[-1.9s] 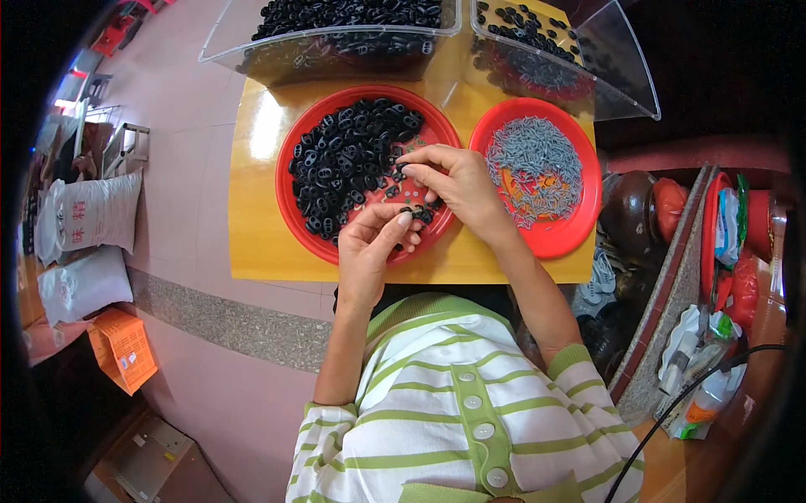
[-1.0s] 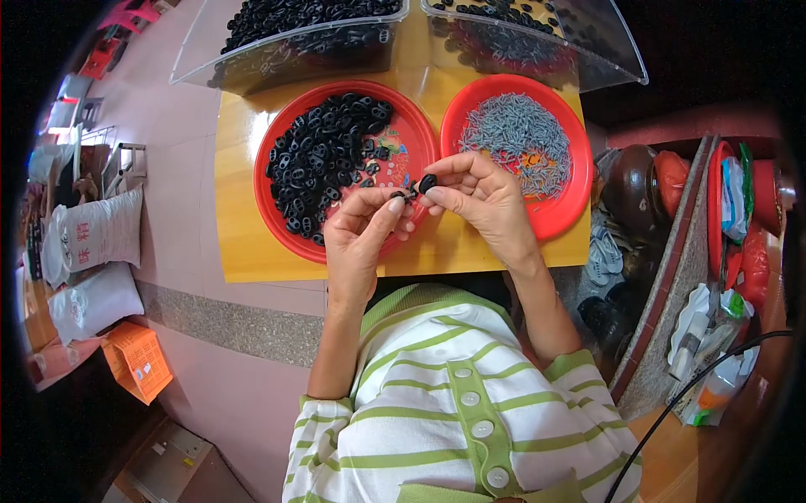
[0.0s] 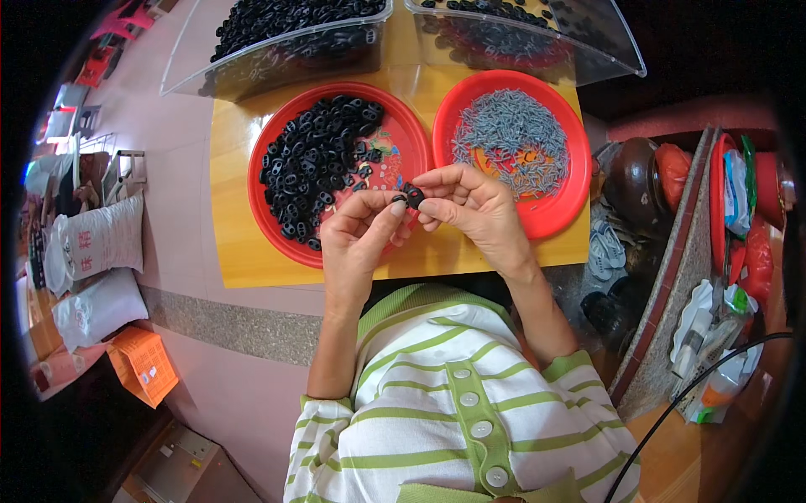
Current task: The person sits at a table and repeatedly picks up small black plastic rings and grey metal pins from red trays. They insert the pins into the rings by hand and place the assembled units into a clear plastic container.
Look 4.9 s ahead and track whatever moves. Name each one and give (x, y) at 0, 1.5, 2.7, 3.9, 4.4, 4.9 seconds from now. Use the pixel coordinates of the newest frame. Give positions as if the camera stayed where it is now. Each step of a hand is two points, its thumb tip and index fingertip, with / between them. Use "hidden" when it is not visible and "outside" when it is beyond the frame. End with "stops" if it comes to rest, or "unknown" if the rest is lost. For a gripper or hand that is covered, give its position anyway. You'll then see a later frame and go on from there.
black oval plastic ring: (416, 197) (420, 206) (415, 205) (431, 213) (443, 228) (574, 13)
left hand: (397, 205)/(400, 199) (399, 212)/(404, 207) (403, 214)/(410, 205) (421, 223)/(422, 192) (432, 233)/(433, 219) (372, 167)/(369, 154)
right hand: (428, 205)/(419, 182) (430, 215)/(422, 194) (426, 213)/(417, 199) (435, 234)/(436, 208) (442, 241)/(445, 225) (573, 29)/(582, 10)

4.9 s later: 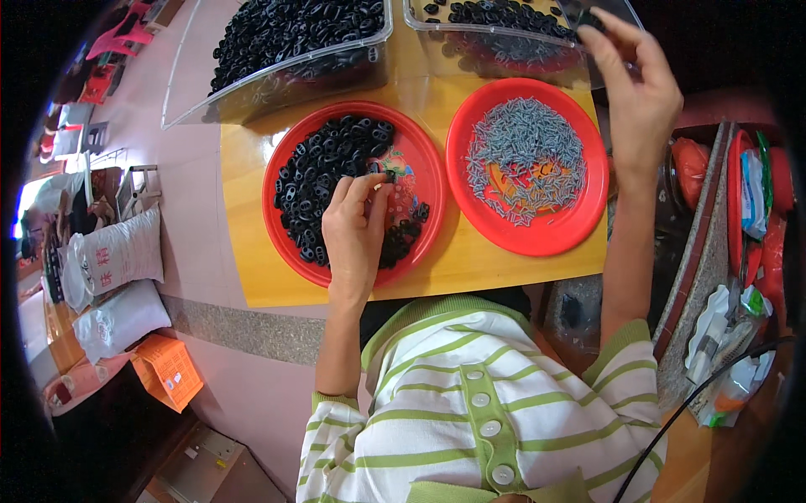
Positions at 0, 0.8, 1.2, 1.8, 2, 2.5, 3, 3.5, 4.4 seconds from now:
small black plastic insert: (389, 177) (421, 208) (429, 230) (434, 223) (431, 223) (434, 222) (426, 234) (427, 232) (432, 235)
grey metal pin: hidden hidden hidden hidden hidden (482, 201) (442, 234) stops
left hand: (386, 189)/(382, 176) (411, 213)/(407, 206) (426, 235)/(422, 228) (434, 232)/(430, 222) (432, 232)/(428, 222) (433, 231)/(434, 222) (415, 237)/(422, 222) (423, 238)/(429, 226) (429, 242)/(437, 237)
right hand: (588, 39)/(596, 16) (499, 193)/(505, 190) (503, 197)/(508, 196) (493, 190)/(498, 185) (490, 190)/(496, 186) (493, 209)/(490, 200) (458, 232)/(453, 229) (451, 229)/(448, 227) (447, 235)/(450, 232)

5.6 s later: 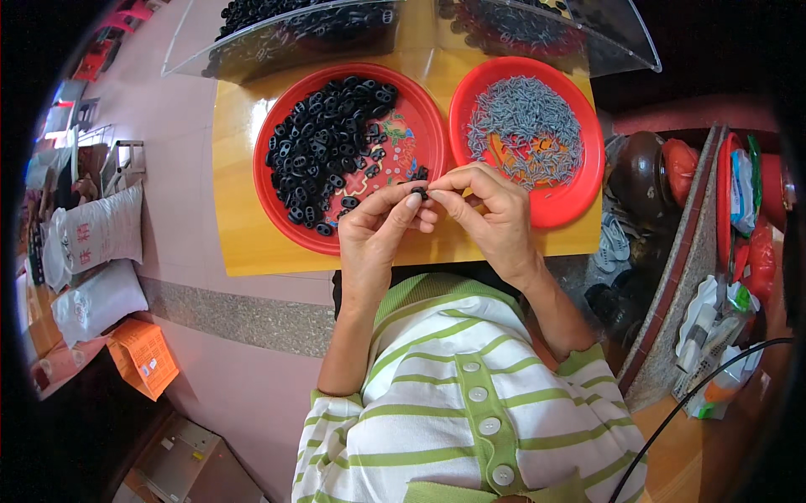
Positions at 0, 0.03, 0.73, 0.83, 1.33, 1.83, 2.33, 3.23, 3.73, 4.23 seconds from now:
small black plastic insert: (419, 192) (419, 192) (419, 192) (419, 192) (420, 191) (428, 193) (429, 197) (406, 208) (366, 187) (355, 183)
right hand: (443, 194)/(443, 186) (443, 194)/(443, 186) (441, 196)/(441, 188) (440, 195)/(442, 187) (437, 199)/(440, 190) (448, 197)/(448, 189) (445, 198)/(446, 194) (419, 210)/(423, 207) (392, 174)/(395, 170) (365, 151)/(372, 138)

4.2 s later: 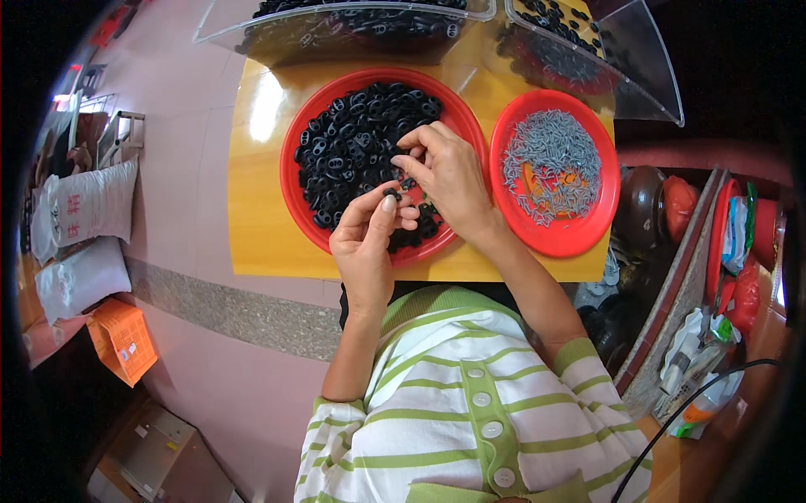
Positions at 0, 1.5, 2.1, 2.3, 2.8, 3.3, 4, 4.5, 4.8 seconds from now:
small black plastic insert: (392, 194) (424, 203) (429, 202) (434, 202) (437, 203) (441, 208) (449, 210) (456, 213) (458, 212)
black oval plastic ring: (398, 153) (454, 196) (449, 198) (448, 198) (448, 200) (447, 208) (461, 210) stops
left hand: (387, 201)/(391, 184) (425, 207)/(428, 198) (428, 209)/(432, 199) (429, 208)/(437, 199) (432, 211)/(439, 200) (436, 218)/(441, 209) (444, 216)/(449, 218) (452, 220)/(455, 221) (454, 219)/(457, 220)
right hand: (402, 161)/(410, 149) (465, 206)/(454, 187) (463, 206)/(450, 186) (462, 207)/(451, 187) (463, 212)/(451, 190) (463, 216)/(453, 198) (487, 211)/(473, 200) (490, 208)/(473, 203) (479, 212)/(474, 209)

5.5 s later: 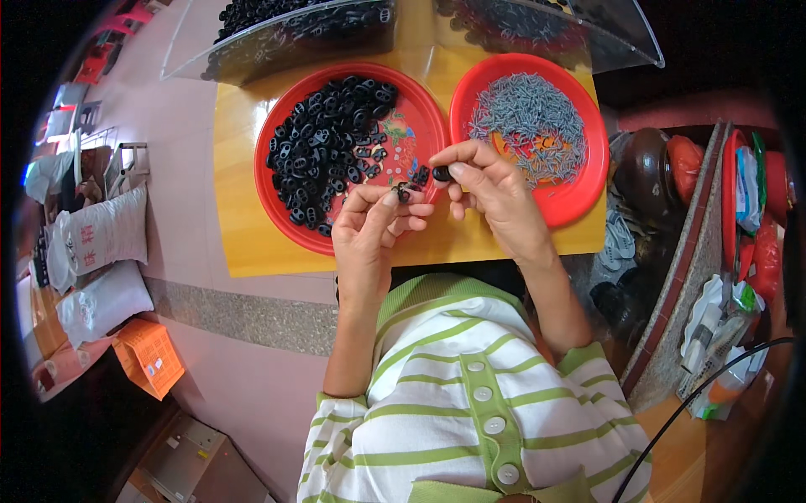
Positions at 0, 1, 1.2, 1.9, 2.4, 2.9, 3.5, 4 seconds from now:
small black plastic insert: (402, 194) (402, 233) (390, 209) (368, 210) (367, 202) (365, 202) (376, 195) (394, 191)
black oval plastic ring: (442, 174) (411, 189) (405, 193) (416, 177) hidden hidden (409, 158) (409, 158)
left hand: (390, 194)/(395, 194) (389, 224)/(391, 224) (383, 211)/(381, 209) (366, 209)/(365, 209) (365, 205)/(362, 207) (364, 204)/(361, 206) (371, 201)/(365, 200) (391, 197)/(385, 192)
right hand: (452, 167)/(437, 165) (410, 218)/(403, 209) (413, 199)/(404, 190) (419, 160)/(421, 159) (400, 156)/(402, 144) (398, 159)/(398, 149) (406, 194)/(404, 194) (423, 186)/(417, 185)

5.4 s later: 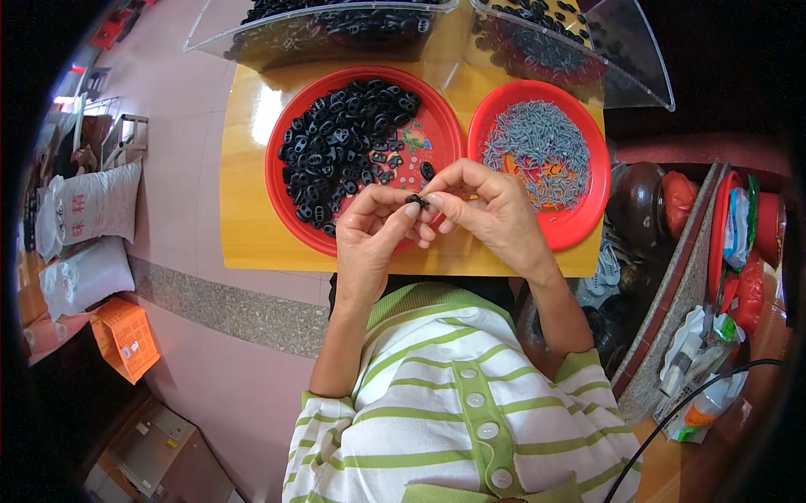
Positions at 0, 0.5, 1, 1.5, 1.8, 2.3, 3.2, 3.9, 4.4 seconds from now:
small black plastic insert: (413, 200) (416, 199) (410, 200) (376, 199) (374, 201) (371, 204) (393, 194) (406, 198) (405, 198)
left hand: (411, 206)/(414, 200) (414, 204)/(421, 202) (402, 205)/(409, 204) (372, 205)/(376, 199) (368, 206)/(374, 198) (364, 210)/(366, 203) (386, 201)/(391, 195) (397, 203)/(405, 198) (399, 203)/(405, 200)
right hand: (437, 196)/(433, 195) (434, 199)/(430, 197) (429, 196)/(426, 187) (432, 186)/(436, 178) (422, 195)/(425, 186) (431, 185)/(425, 175) (431, 209)/(428, 197) (429, 194)/(420, 185) (428, 194)/(419, 189)

